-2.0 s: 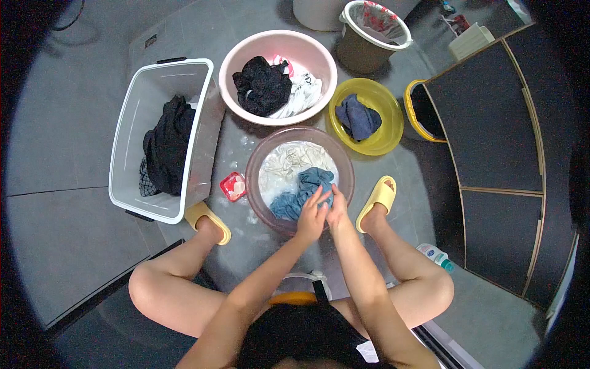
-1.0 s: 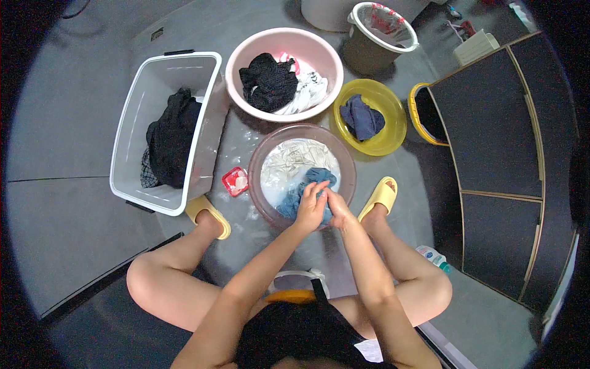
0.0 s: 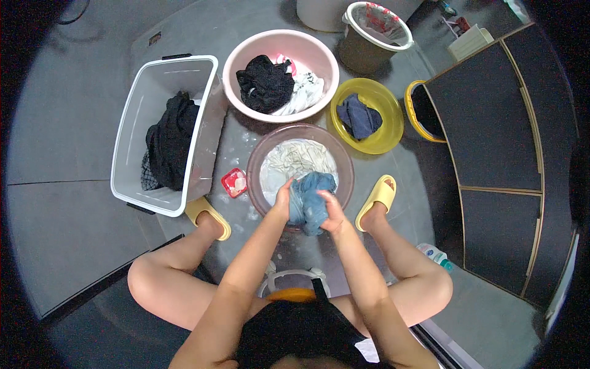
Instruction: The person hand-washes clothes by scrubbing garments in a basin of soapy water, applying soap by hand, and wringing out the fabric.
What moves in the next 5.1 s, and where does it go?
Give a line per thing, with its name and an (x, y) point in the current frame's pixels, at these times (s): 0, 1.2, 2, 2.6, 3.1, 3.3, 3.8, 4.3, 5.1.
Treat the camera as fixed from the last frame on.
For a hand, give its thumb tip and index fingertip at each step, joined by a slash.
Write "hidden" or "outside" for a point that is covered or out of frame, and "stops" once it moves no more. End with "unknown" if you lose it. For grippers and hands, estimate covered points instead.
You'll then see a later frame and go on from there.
blue denim garment: (311, 200) (295, 190) (299, 195) (303, 209) (309, 183) (306, 204) (299, 205) (303, 186) (308, 199)
left hand: (296, 178)/(312, 180) (307, 188)/(308, 178) (271, 174)/(290, 171) (300, 187)/(307, 186) (322, 202)/(323, 188) (300, 179)/(311, 176) (281, 174)/(293, 170) (316, 192)/(313, 194) (287, 181)/(280, 170)
right hand: (323, 189)/(310, 189) (316, 183)/(311, 187) (321, 189)/(309, 190) (297, 197)/(284, 198) (321, 188)/(307, 187) (305, 191)/(292, 191) (308, 191)/(294, 192) (314, 193)/(299, 191) (331, 190)/(312, 186)

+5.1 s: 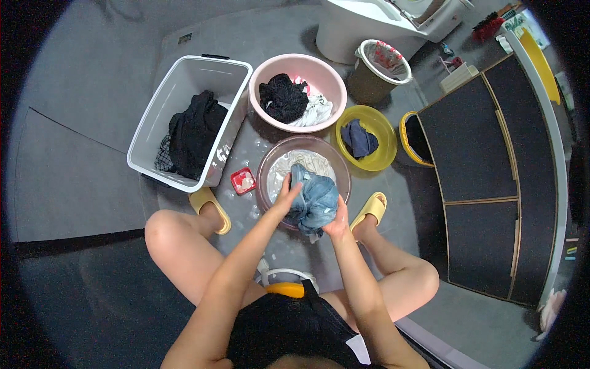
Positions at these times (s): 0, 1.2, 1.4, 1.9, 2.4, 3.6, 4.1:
left hand: (297, 181)/(290, 173) (295, 182)/(295, 179) (289, 186)/(299, 186) (308, 188)/(305, 184) (292, 173)/(295, 181) (317, 194)/(316, 178) (323, 195)/(318, 201)
right hand: (334, 193)/(318, 188) (316, 193)/(304, 193) (329, 189)/(314, 187) (317, 189)/(306, 190) (314, 191)/(302, 193) (332, 192)/(323, 190) (322, 196)/(311, 193)

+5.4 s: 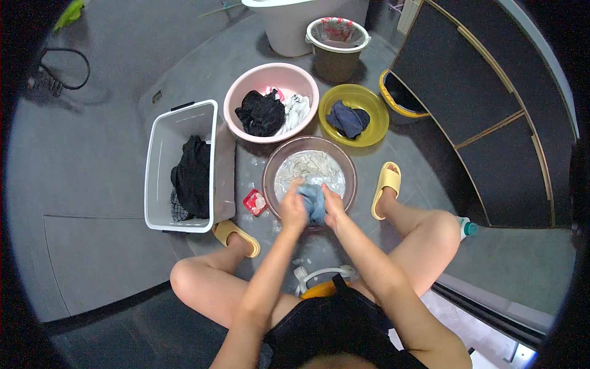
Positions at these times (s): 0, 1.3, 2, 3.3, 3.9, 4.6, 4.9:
blue denim garment: (312, 202) (315, 208) (301, 197) (313, 202) (310, 208) (309, 200) (297, 202)
left hand: (297, 197)/(301, 182) (320, 208)/(317, 205) (280, 195)/(269, 195) (306, 186)/(302, 184) (314, 185)/(311, 194) (300, 211)/(295, 203) (299, 196)/(298, 180)
right hand: (324, 183)/(314, 187) (330, 172)/(321, 176) (325, 194)/(328, 190) (330, 183)/(328, 184) (318, 191)/(309, 195) (340, 175)/(338, 178) (342, 177)/(332, 180)

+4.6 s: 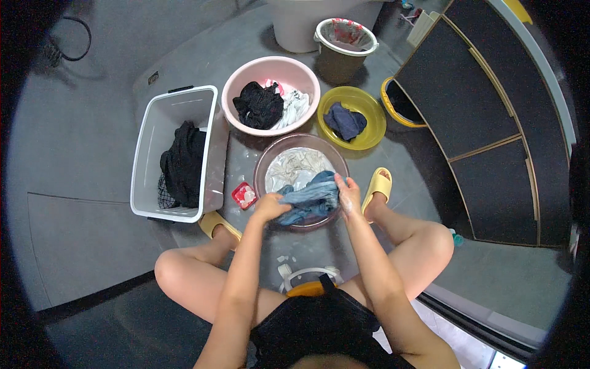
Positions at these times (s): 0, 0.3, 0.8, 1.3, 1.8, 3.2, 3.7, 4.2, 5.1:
blue denim garment: (309, 198) (298, 200) (302, 207) (300, 194) (307, 169) (276, 190) (276, 190) (298, 168) (301, 163)
small white soap piece: (281, 259) (281, 259) (281, 259) (281, 259) (281, 259) hidden (236, 203) hidden hidden
left hand: (290, 208)/(284, 200) (291, 193)/(291, 176) (306, 187)/(304, 194) (281, 182)/(277, 179) (300, 201)/(291, 191) (286, 259)/(283, 255) (243, 205)/(243, 205) (300, 193)/(291, 182) (296, 190)/(289, 182)
right hand: (333, 175)/(331, 178) (335, 178)/(325, 179) (314, 188)/(305, 199) (327, 180)/(336, 179) (302, 196)/(306, 182) (324, 220)/(325, 210) (310, 206)/(310, 196) (302, 192)/(312, 181) (307, 193)/(313, 189)

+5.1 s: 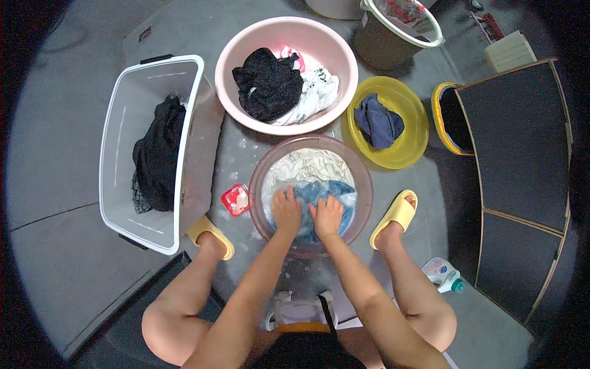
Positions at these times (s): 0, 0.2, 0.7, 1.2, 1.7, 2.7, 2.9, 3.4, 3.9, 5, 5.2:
blue denim garment: (314, 205) (288, 208) (317, 220) (328, 211) (324, 207) (319, 205) (340, 221) (316, 215) (336, 209) (303, 199) (335, 218)
left hand: (298, 200)/(290, 190) (283, 198)/(279, 191) (291, 201)/(285, 191) (318, 210)/(313, 200) (285, 191)/(287, 196) (296, 180)/(295, 182) (300, 196)/(296, 194) (301, 212)/(297, 209) (279, 194)/(281, 198) (290, 173)/(294, 176) (302, 197)/(296, 191)
right hand: (311, 206)/(319, 202) (301, 202)/(306, 195) (321, 218)/(325, 219) (321, 196)/(327, 189) (312, 201)/(318, 207) (323, 182)/(329, 184) (322, 203)/(333, 199) (309, 207)/(315, 200) (353, 189)/(349, 190) (324, 184)/(327, 189) (334, 208)/(340, 206)

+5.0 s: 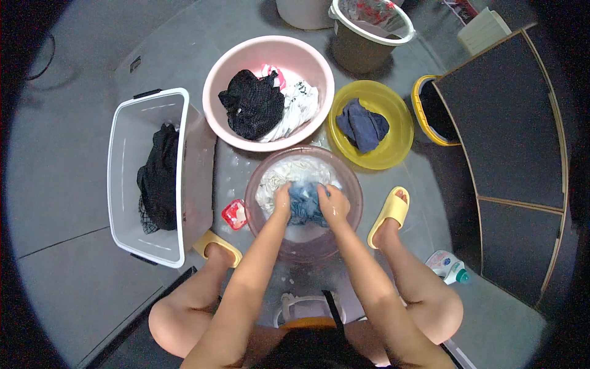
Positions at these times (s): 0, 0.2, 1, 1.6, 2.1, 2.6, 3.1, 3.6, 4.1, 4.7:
blue denim garment: (306, 204) (329, 213) (322, 216) (320, 219) (311, 211) (331, 216) (331, 211) (322, 221) (328, 247) (306, 206)
left hand: (303, 184)/(306, 186) (313, 205)/(308, 200) (318, 186)/(315, 184) (316, 220)/(318, 204) (312, 194)/(306, 192) (315, 239)/(304, 240) (317, 212)/(311, 210) (272, 208)/(265, 209) (328, 260)/(324, 232) (293, 225)/(302, 209)
right hand: (333, 192)/(336, 197) (343, 214)/(349, 211) (332, 181)/(336, 180) (322, 211)/(336, 199) (333, 186)/(337, 182) (354, 222)/(358, 215) (332, 229)/(349, 222) (387, 212)/(388, 204) (337, 243)/(332, 238) (350, 211)/(357, 195)

